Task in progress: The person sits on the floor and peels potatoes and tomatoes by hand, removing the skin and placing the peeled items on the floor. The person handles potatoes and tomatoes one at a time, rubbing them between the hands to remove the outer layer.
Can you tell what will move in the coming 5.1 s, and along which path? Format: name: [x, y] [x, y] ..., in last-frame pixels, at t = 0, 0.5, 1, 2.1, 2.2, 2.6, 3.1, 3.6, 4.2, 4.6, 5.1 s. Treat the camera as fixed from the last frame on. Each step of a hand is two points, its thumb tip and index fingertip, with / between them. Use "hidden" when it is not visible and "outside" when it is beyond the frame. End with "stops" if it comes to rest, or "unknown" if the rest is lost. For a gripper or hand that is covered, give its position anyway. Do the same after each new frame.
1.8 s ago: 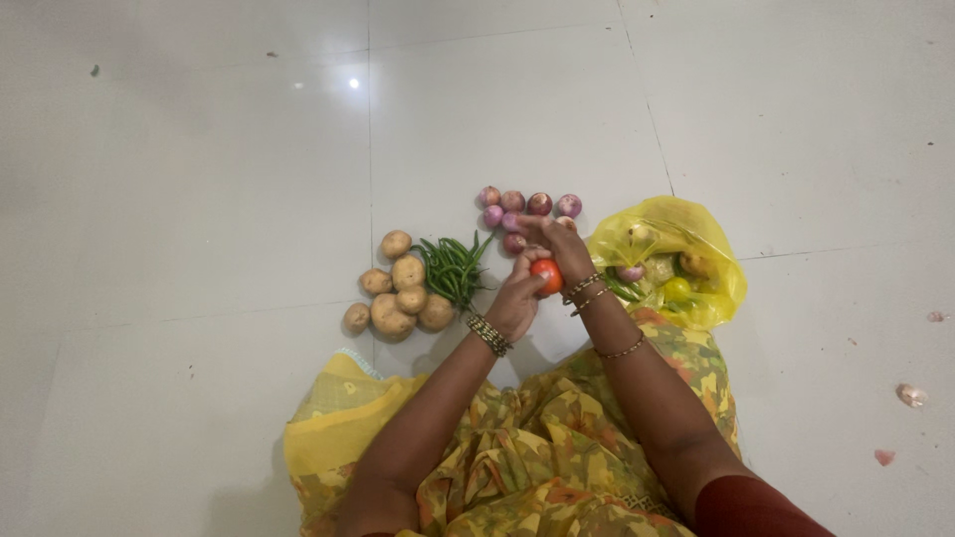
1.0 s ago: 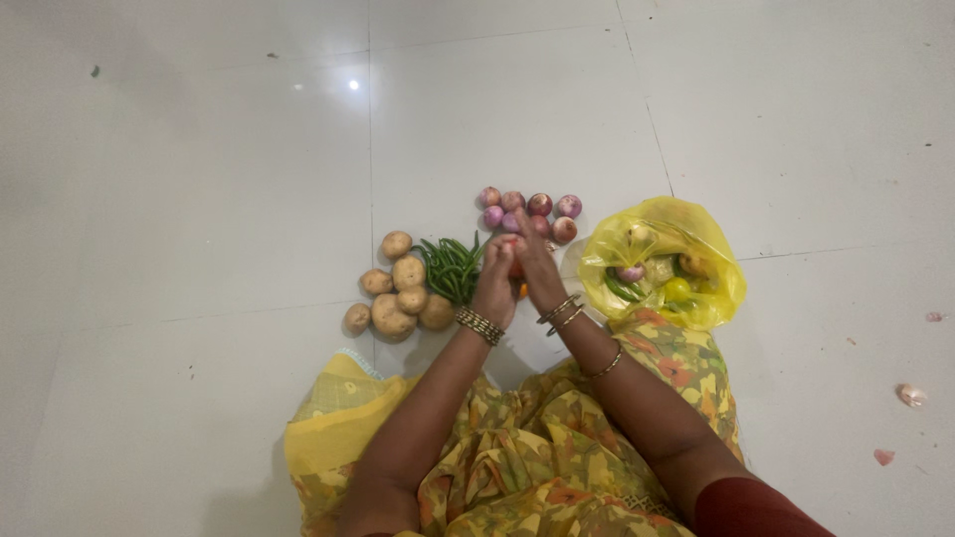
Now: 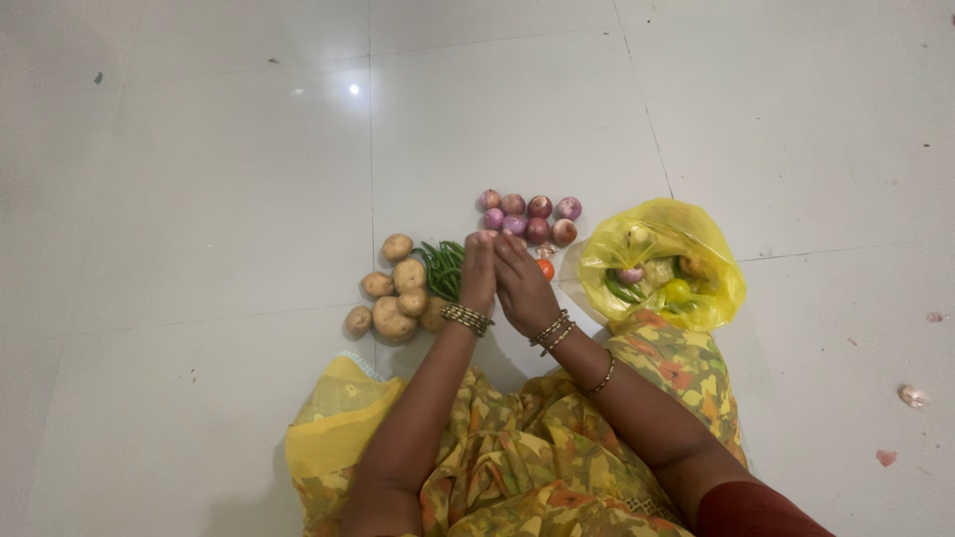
red tomato: [535, 273] [541, 276] [483, 243] [477, 246] [493, 249] [526, 280] [493, 250] [531, 278] [501, 252] stops
left hand: [480, 234]/[495, 236] [550, 280]/[543, 255] [470, 238]/[482, 233] [459, 239]/[471, 234] [470, 242]/[494, 239] [505, 251]/[532, 249] [480, 240]/[487, 238] [526, 260]/[534, 254] [486, 242]/[493, 241] [495, 244]/[503, 244] [489, 245]/[487, 238]
right hand: [497, 278]/[487, 247] [543, 232]/[519, 226] [495, 278]/[486, 243] [485, 283]/[479, 251] [493, 277]/[483, 246] [521, 245]/[504, 240] [499, 265]/[504, 228] [536, 242]/[524, 223] [504, 261]/[501, 231] [499, 285]/[491, 242] [498, 272]/[505, 229]

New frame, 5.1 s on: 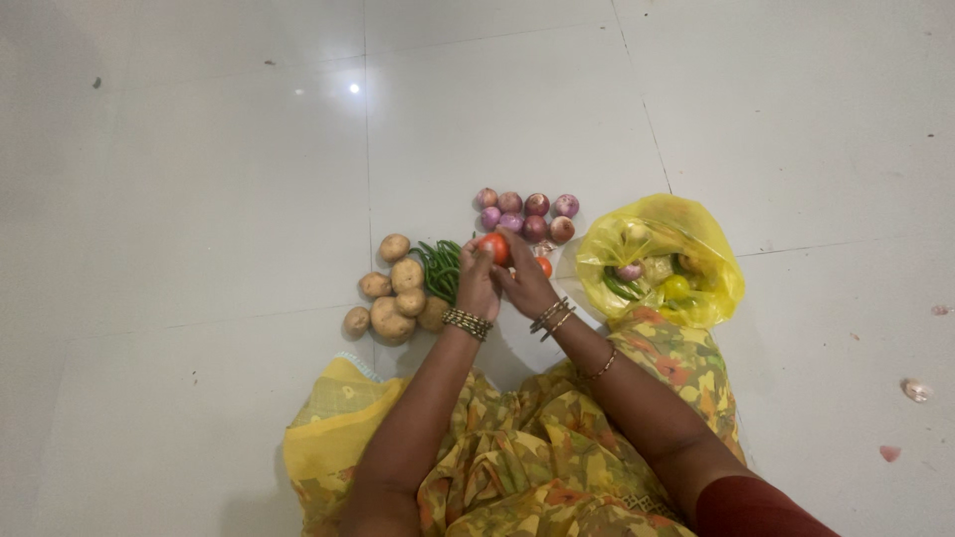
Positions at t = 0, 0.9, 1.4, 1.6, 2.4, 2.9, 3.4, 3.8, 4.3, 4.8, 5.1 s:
red tomato: [494, 249] [526, 269] [472, 244] [493, 252] [518, 292] [557, 353] [591, 404] [634, 467] outside [526, 230] [487, 228]
left hand: [486, 243]/[484, 237] [522, 261]/[526, 250] [457, 236]/[469, 228] [482, 241]/[501, 237] [485, 241]/[490, 235] [586, 345]/[588, 343] outside outside [680, 426]/[674, 344] [517, 214]/[514, 200] [472, 219]/[501, 217]
right hand: [494, 270]/[502, 227] [543, 225]/[512, 226] [480, 284]/[477, 243] [497, 260]/[497, 224] [485, 267]/[483, 232] [665, 309]/[740, 215] [539, 344]/[542, 288] [561, 324]/[564, 266] [709, 216]/[754, 128] [543, 214]/[540, 181] [494, 264]/[480, 233]

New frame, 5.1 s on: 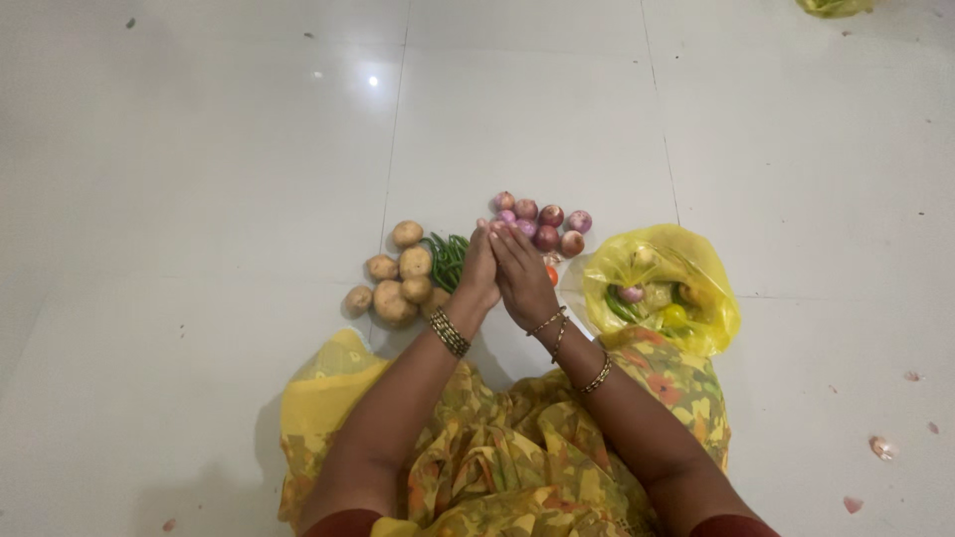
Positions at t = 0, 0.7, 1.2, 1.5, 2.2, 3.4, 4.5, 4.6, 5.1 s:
red tomato: [498, 231] [507, 248] [544, 285] [519, 267] [553, 285] [509, 248] [502, 247] [501, 246] [547, 279]
left hand: [485, 221]/[512, 224] [497, 240]/[511, 241] [546, 269]/[553, 262] [512, 246]/[518, 249] [556, 280]/[553, 266] [498, 237]/[507, 237] [489, 233]/[511, 237] [486, 231]/[511, 236] [550, 280]/[548, 261]
right hand: [501, 267]/[493, 235] [509, 277]/[506, 248] [551, 243]/[533, 236] [525, 259]/[520, 236] [562, 236]/[545, 230] [517, 263]/[521, 234] [508, 272]/[506, 244] [508, 276]/[502, 248] [553, 241]/[529, 238]

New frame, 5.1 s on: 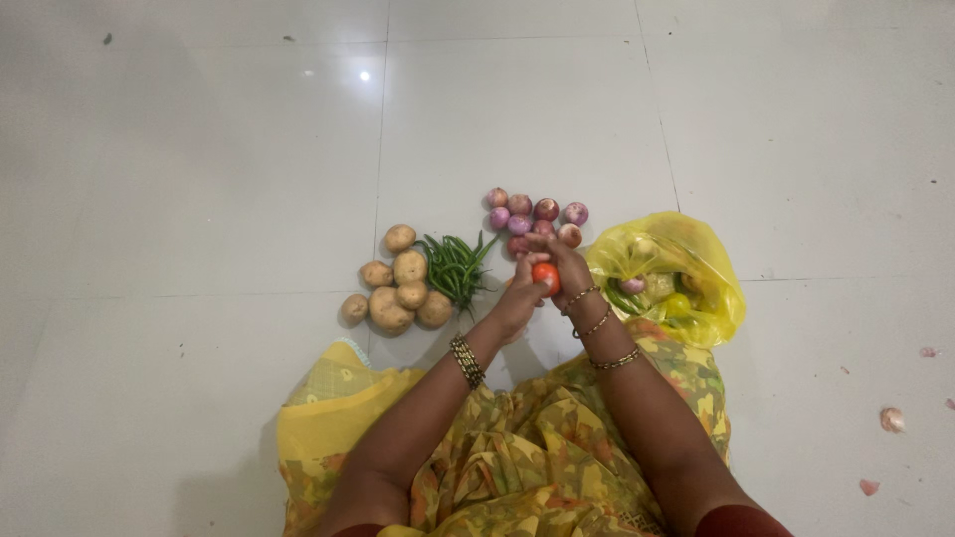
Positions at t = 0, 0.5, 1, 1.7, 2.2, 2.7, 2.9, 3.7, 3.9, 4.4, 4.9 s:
red tomato: [545, 277] [507, 254] [532, 271] [527, 271] hidden hidden hidden hidden [535, 277] [501, 263] [545, 285]
left hand: [547, 278]/[544, 258] [490, 239]/[508, 239] [525, 260]/[528, 248] [526, 259]/[532, 252] [509, 246]/[513, 242] [505, 244]/[521, 240] [521, 255]/[533, 249] [498, 242]/[509, 240] [540, 269]/[544, 263] [493, 244]/[500, 245] [548, 276]/[551, 267]
right hand: [548, 238]/[524, 236] [504, 278]/[501, 246] [544, 239]/[521, 242] [545, 242]/[532, 231] [523, 253]/[516, 233] [508, 267]/[509, 236] [528, 250]/[520, 226] [508, 269]/[506, 237] [541, 243]/[534, 227] [509, 272]/[507, 241] [549, 237]/[542, 224]

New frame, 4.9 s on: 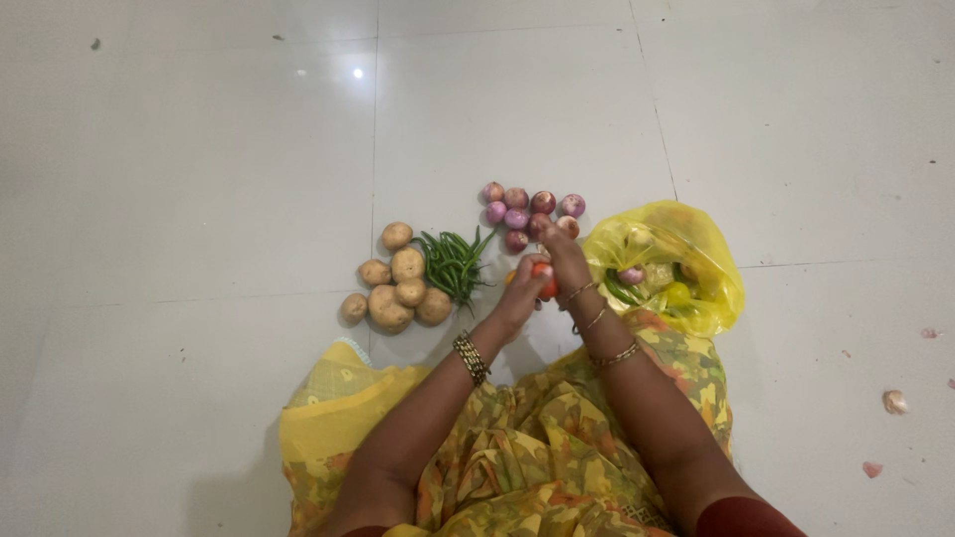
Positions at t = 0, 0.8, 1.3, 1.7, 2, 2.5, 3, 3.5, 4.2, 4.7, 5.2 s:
red tomato: [543, 279] [545, 276] [546, 274] [497, 241] [512, 256] [536, 279] [500, 247] [503, 248] [508, 250] [531, 256] [489, 233]
left hand: [545, 269]/[549, 261] [496, 240]/[515, 235] [544, 268]/[541, 257] [484, 235]/[497, 233] [495, 238]/[514, 237] [533, 258]/[539, 248] [490, 235]/[496, 231] [515, 246]/[530, 239] [494, 239]/[503, 239] [523, 250]/[526, 235] [480, 220]/[500, 217]
right hand: [545, 230]/[538, 218] [508, 264]/[504, 233] [562, 222]/[545, 217] [504, 275]/[499, 243] [507, 266]/[503, 236] [537, 238]/[517, 231] [509, 266]/[508, 235] [526, 246]/[516, 230] [499, 273]/[499, 240] [517, 273]/[511, 239] [497, 275]/[491, 241]

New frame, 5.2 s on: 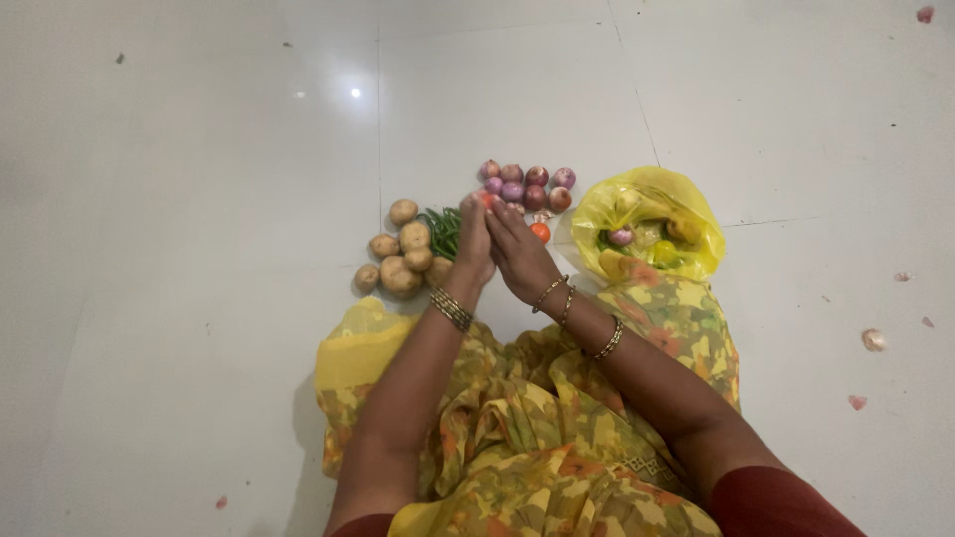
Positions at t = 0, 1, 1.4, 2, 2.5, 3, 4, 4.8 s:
red tomato: [485, 203] [492, 207] [529, 233] [482, 205] [530, 238] [478, 210] [505, 220] [527, 245]
left hand: [476, 191]/[496, 189] [480, 194]/[494, 190] [527, 222]/[532, 214] [469, 200]/[487, 199] [533, 228]/[533, 215] [468, 204]/[479, 200] [505, 219]/[499, 209] [522, 233]/[531, 226]
right hand: [494, 243]/[488, 209] [498, 225]/[501, 190] [539, 194]/[530, 182] [490, 241]/[483, 206] [532, 198]/[516, 187] [489, 245]/[484, 211] [518, 212]/[505, 206] [534, 202]/[514, 195]

